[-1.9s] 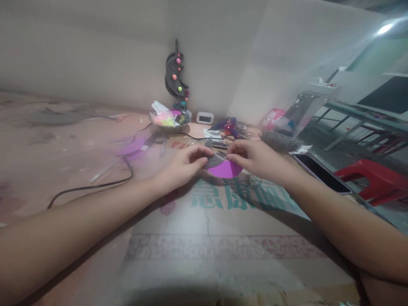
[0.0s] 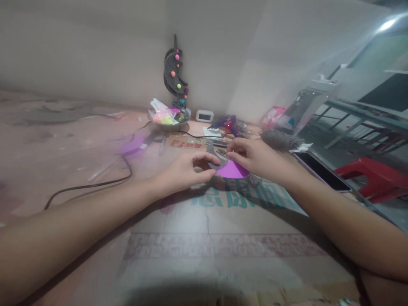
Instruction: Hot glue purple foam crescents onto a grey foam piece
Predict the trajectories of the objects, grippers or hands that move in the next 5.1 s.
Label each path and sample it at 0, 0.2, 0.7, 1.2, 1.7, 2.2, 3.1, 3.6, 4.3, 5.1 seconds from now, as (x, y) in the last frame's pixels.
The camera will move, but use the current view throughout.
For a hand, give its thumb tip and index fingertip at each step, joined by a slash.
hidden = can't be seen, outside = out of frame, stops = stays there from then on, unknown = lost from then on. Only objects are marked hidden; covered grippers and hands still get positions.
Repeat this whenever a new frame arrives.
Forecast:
purple foam crescent partly wrapped in grey: (227, 167) (227, 168) (225, 167) (219, 171) (219, 173) (217, 172) (220, 173) stops
left hand: (214, 172)/(219, 166) (213, 173)/(219, 167) (211, 171)/(217, 165) (208, 175)/(215, 168) (208, 175)/(216, 169) (202, 170)/(215, 163) (210, 175)/(219, 166) (207, 175)/(218, 169) (210, 177)/(217, 169) (207, 175)/(218, 169)
right hand: (230, 155)/(229, 156) (230, 155)/(229, 157) (229, 156)/(229, 158) (223, 159)/(222, 160) (222, 159)/(220, 160) (219, 162)/(218, 166) (219, 161)/(223, 170) stops

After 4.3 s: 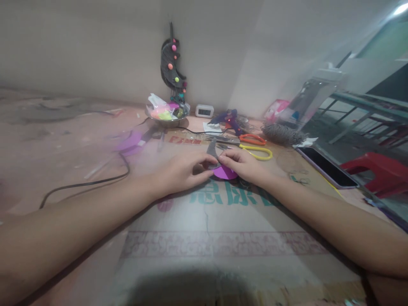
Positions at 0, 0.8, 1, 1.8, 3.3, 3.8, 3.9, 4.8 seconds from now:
purple foam crescent partly wrapped in grey: (221, 170) (221, 170) (220, 169) (223, 156) (218, 147) (217, 147) (215, 149) (214, 149)
small thread snips with pink handle: hidden hidden hidden hidden hidden (249, 121) (239, 131) (220, 161)
left hand: (210, 173)/(216, 166) (207, 171)/(218, 166) (206, 167)/(220, 151) (203, 149)/(199, 141) (203, 149)/(196, 148) (200, 149)/(195, 148) stops
right hand: (218, 158)/(222, 167) (219, 158)/(223, 167) (219, 156)/(225, 167) (245, 142)/(245, 148) (232, 154)/(231, 151) (252, 132)/(247, 133) (247, 141)/(240, 137) (223, 166)/(224, 159)

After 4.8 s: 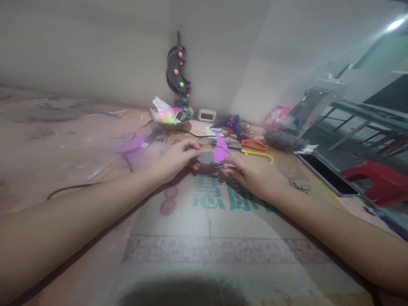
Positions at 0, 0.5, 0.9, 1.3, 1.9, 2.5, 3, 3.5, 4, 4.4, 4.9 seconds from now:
small thread snips with pink handle: (222, 166) (223, 166) (223, 166) (224, 167) (228, 163) (219, 170) (220, 170) (232, 161) (228, 164) stops
right hand: (225, 171)/(227, 164) (225, 171)/(226, 164) (226, 171)/(226, 165) (226, 170)/(227, 166) (225, 169)/(226, 162) (222, 175)/(224, 169) (222, 174)/(224, 172) (230, 166)/(229, 160) (228, 169)/(228, 162) stops

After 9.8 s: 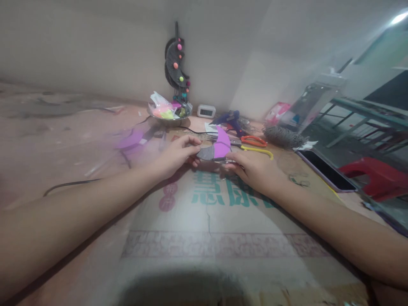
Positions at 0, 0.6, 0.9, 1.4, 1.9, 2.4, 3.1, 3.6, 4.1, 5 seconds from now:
purple foam crescent partly wrapped in grey: (219, 149) (217, 146) (211, 139) (212, 141) (212, 140) (216, 142) (225, 161) (227, 156) (217, 162) (220, 155)
small thread snips with pink handle: (228, 161) (231, 157) (231, 158) (239, 167) (232, 161) (253, 128) hidden hidden hidden (239, 155)
left hand: (201, 150)/(199, 145) (200, 148)/(198, 144) (195, 143)/(193, 139) (196, 143)/(195, 141) (196, 143)/(196, 140) (199, 145)/(198, 141) (207, 151)/(205, 144) (209, 148)/(202, 155) (204, 149)/(203, 138) (204, 145)/(199, 149)
right hand: (227, 166)/(227, 160) (230, 161)/(229, 156) (235, 153)/(237, 176) (242, 157)/(254, 178) (233, 159)/(238, 180) (259, 132)/(250, 142) (236, 146)/(235, 154) (238, 149)/(237, 158) (230, 166)/(219, 161) (248, 144)/(248, 139)

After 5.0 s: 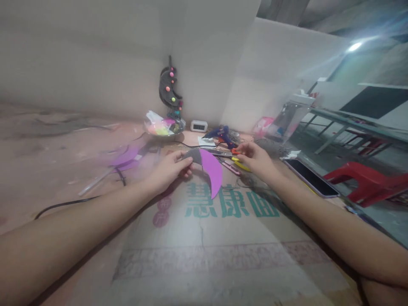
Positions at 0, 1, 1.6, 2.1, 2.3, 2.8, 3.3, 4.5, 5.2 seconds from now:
purple foam crescent partly wrapped in grey: (211, 167) (212, 170) (208, 178) (207, 179) (206, 178) (205, 169) (203, 173) stops
dark blue hot glue gun: (219, 134) (219, 134) (219, 134) (222, 127) (233, 122) (234, 158) (233, 164) (225, 172) (223, 173)
right hand: (236, 156)/(237, 152) (240, 151)/(239, 148) (234, 142)/(234, 136) (221, 137)/(223, 135) (227, 131)/(227, 133) (230, 167)/(233, 169) (229, 171)/(232, 172) (223, 178)/(227, 176) (222, 179)/(227, 176)

